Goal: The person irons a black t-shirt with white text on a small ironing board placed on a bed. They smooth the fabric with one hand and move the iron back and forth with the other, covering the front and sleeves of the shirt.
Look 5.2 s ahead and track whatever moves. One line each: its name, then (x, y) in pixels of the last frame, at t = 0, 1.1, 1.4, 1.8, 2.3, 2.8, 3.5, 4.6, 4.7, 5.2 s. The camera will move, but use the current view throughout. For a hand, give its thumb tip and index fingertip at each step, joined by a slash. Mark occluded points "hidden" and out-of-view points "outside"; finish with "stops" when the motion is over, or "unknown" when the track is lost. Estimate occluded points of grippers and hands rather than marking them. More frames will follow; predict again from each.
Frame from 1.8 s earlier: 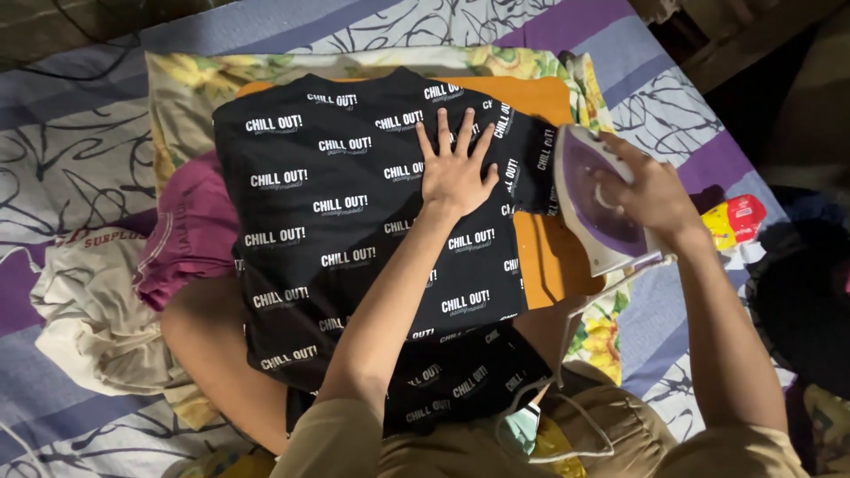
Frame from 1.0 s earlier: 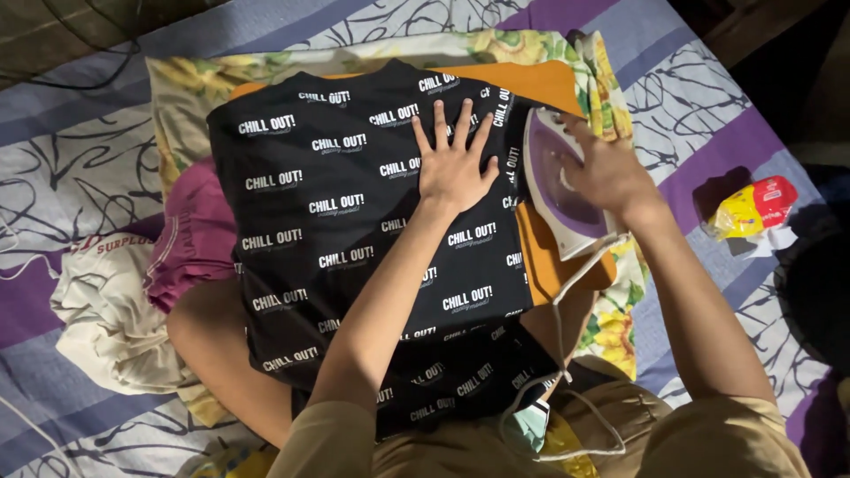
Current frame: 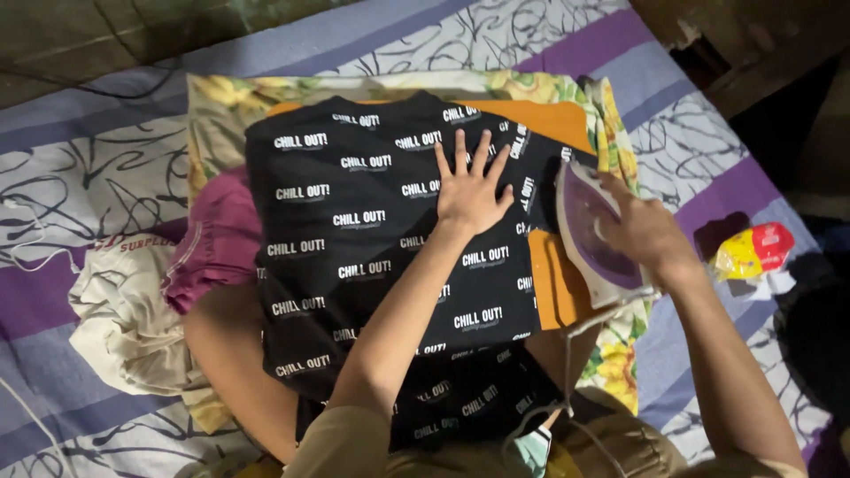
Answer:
purple and white iron: (600, 236) (571, 205) (566, 190) (572, 204) (565, 189) (576, 208) (582, 187) (618, 215) (620, 228) (598, 306)
left hand: (510, 190)/(506, 149) (506, 185)/(501, 143) (509, 186)/(501, 143) (511, 187)/(502, 144) (511, 187)/(504, 144) (512, 188)/(505, 144) (511, 188)/(504, 145) (512, 188)/(506, 145) (512, 188)/(507, 145) (484, 174)/(494, 158)
right hand: (587, 207)/(588, 172) (564, 180)/(560, 138) (553, 167)/(556, 127) (558, 183)/(560, 144) (557, 166)/(562, 128) (571, 185)/(574, 152) (576, 159)/(585, 125) (625, 195)/(630, 154) (624, 205)/(630, 164) (615, 302)/(625, 249)

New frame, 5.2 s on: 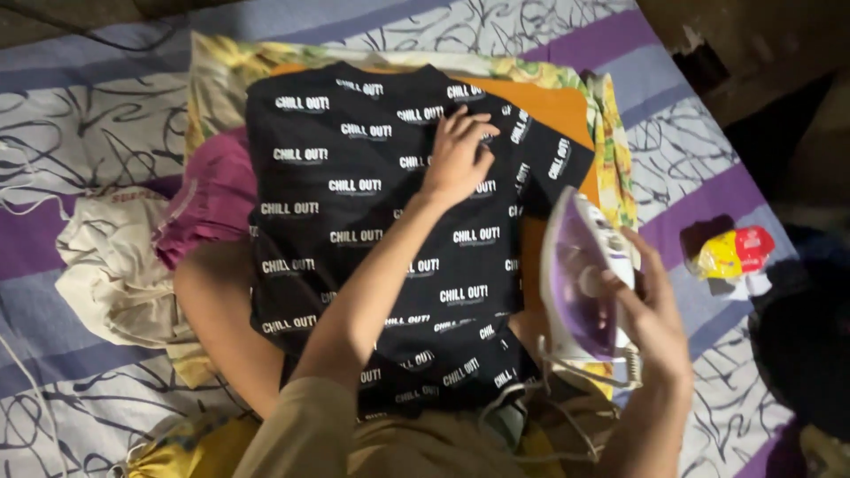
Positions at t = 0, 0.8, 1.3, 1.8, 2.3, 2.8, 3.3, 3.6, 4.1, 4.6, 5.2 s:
purple and white iron: (588, 281) (490, 271) (496, 269) (508, 281) (500, 253) (499, 217) (494, 186) (494, 160) (494, 143) (490, 149) (497, 220)
left hand: (487, 151)/(498, 135) (446, 212)/(447, 174) (453, 222)/(455, 174) (467, 222)/(464, 180) (459, 231)/(457, 190) (460, 232)/(459, 189) (459, 231)/(459, 188) (459, 231)/(459, 189) (451, 172)/(452, 134) (449, 149)/(454, 112) (448, 151)/(453, 113)
right hand: (605, 277)/(618, 229) (496, 271)/(496, 229) (503, 267)/(505, 225) (513, 267)/(521, 228) (504, 245)/(508, 209) (494, 212)/(503, 171) (491, 169)/(499, 135) (485, 147)/(495, 116) (481, 116)/(494, 86) (481, 130)/(493, 101) (494, 207)/(498, 173)

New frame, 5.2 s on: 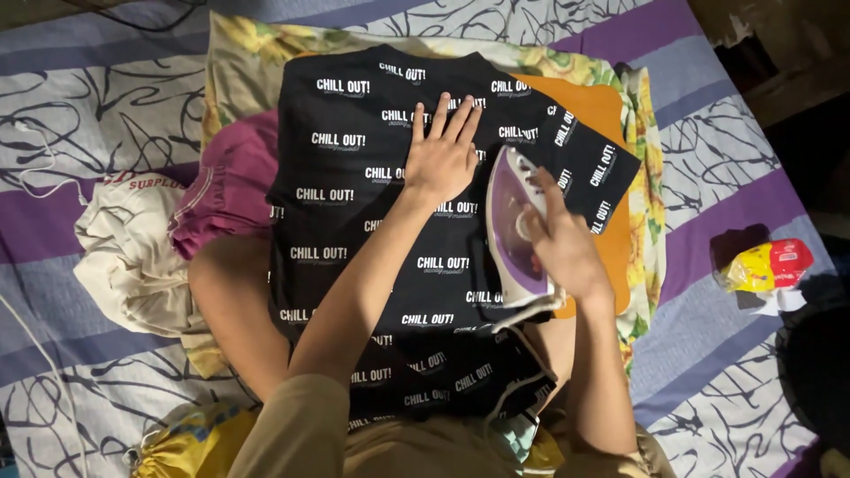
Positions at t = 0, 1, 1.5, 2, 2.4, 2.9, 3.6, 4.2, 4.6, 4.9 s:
purple and white iron: (522, 228) (525, 255) (522, 193) (522, 148) (541, 148) (550, 157) (545, 222) (532, 275) stops
black t-shirt with white text: (417, 227) (417, 227) (417, 227) (417, 227) (435, 226) (441, 224) (434, 229) stops
left hand: (472, 149)/(479, 108) (477, 203)/(485, 165) (480, 202)/(485, 163) (478, 204)/(477, 157) (474, 183)/(472, 138) (483, 172)/(484, 132) (481, 173)/(483, 131) (480, 174)/(483, 132) (470, 173)/(476, 158) (475, 201)/(471, 158)
right hand: (520, 215)/(525, 178) (525, 238)/(535, 202) (521, 169)/(533, 138) (514, 120)/(530, 90) (531, 115)/(549, 86) (538, 129)/(553, 100) (543, 204)/(548, 171) (536, 270)/(545, 231) (538, 273)/(544, 233) (535, 267)/(537, 226)

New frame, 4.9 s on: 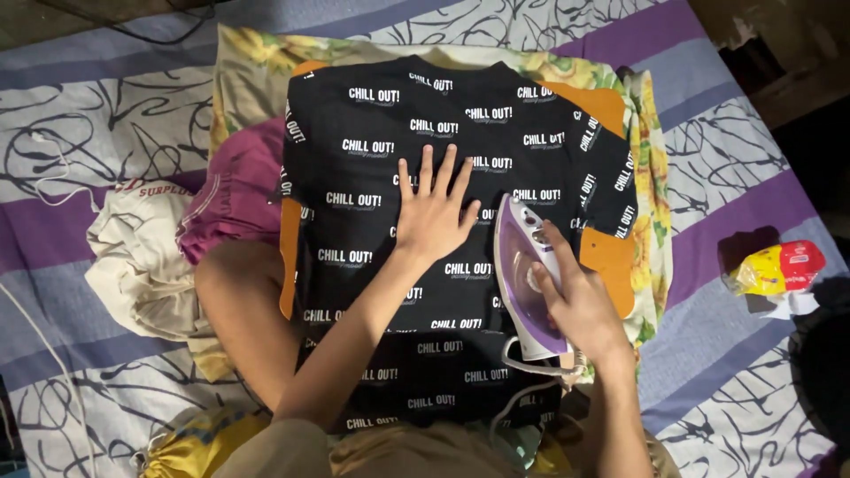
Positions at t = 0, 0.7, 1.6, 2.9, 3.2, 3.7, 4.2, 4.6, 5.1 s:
purple and white iron: (533, 278) (527, 220) (529, 149) (518, 272) (518, 278) (514, 263) (506, 211) (504, 171) (506, 142)
left hand: (477, 205)/(473, 162) (480, 214)/(473, 164) (473, 147)/(475, 113) (465, 141)/(472, 108) (458, 144)/(474, 108) (459, 190)/(461, 151) stops
right hand: (537, 270)/(538, 229) (524, 207)/(526, 170) (518, 129)/(527, 94) (513, 259)/(515, 211) (515, 272)/(519, 224) (511, 253)/(515, 210) (497, 194)/(503, 158) (493, 151)/(500, 115) (495, 117)/(505, 83)

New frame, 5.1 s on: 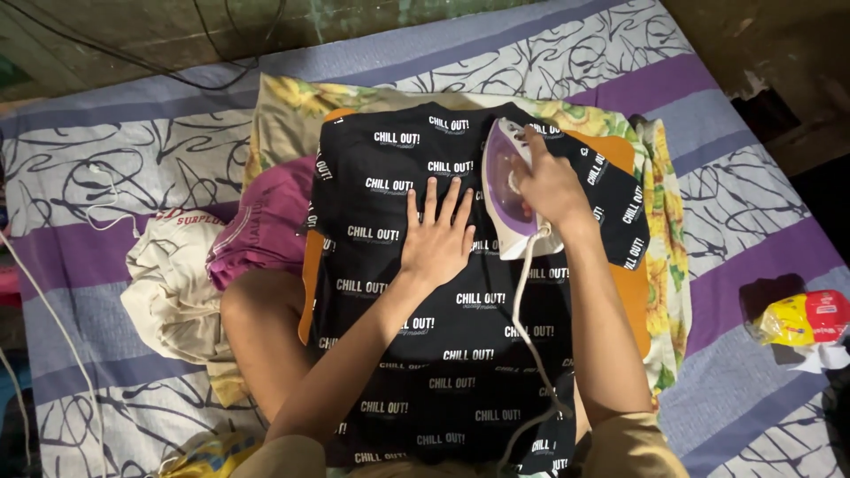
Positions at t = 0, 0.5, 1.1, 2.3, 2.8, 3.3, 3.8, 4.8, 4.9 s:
purple and white iron: (518, 187) (517, 186) (512, 193) (506, 211) (504, 215) (487, 239) (496, 224) (509, 205) (510, 206)
left hand: (472, 230)/(471, 192) (458, 201)/(461, 169) (456, 203)/(458, 168) (549, 162)/(524, 119) (539, 188)/(518, 142) (521, 218)/(506, 168) (532, 199)/(518, 149) (547, 179)/(535, 133) (546, 179)/(535, 134)
right hand: (508, 165)/(518, 134) (506, 165)/(516, 134) (558, 161)/(563, 144) (605, 296)/(569, 252) (596, 279)/(561, 235) (577, 288)/(544, 239) (569, 309)/(530, 251) (540, 195)/(542, 168) (541, 195)/(542, 166)

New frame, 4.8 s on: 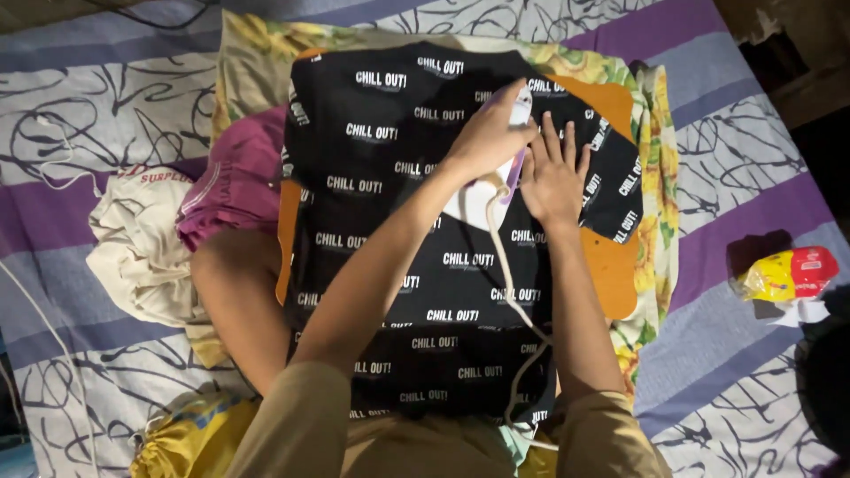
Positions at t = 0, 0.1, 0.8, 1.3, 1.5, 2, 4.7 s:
purple and white iron: (493, 161) (493, 162) (466, 243) (466, 274) (465, 274) (464, 205) (462, 172)
left hand: (535, 132)/(523, 80) (533, 132)/(523, 81) (505, 234)/(501, 173) (503, 264)/(501, 201) (505, 262)/(498, 197) (506, 179)/(483, 127) (494, 139)/(480, 88)
right hand: (527, 151)/(530, 120) (528, 150)/(531, 118) (527, 154)/(529, 122) (527, 152)/(530, 120) (527, 151)/(529, 120) (522, 151)/(529, 121) (619, 130)/(614, 132)

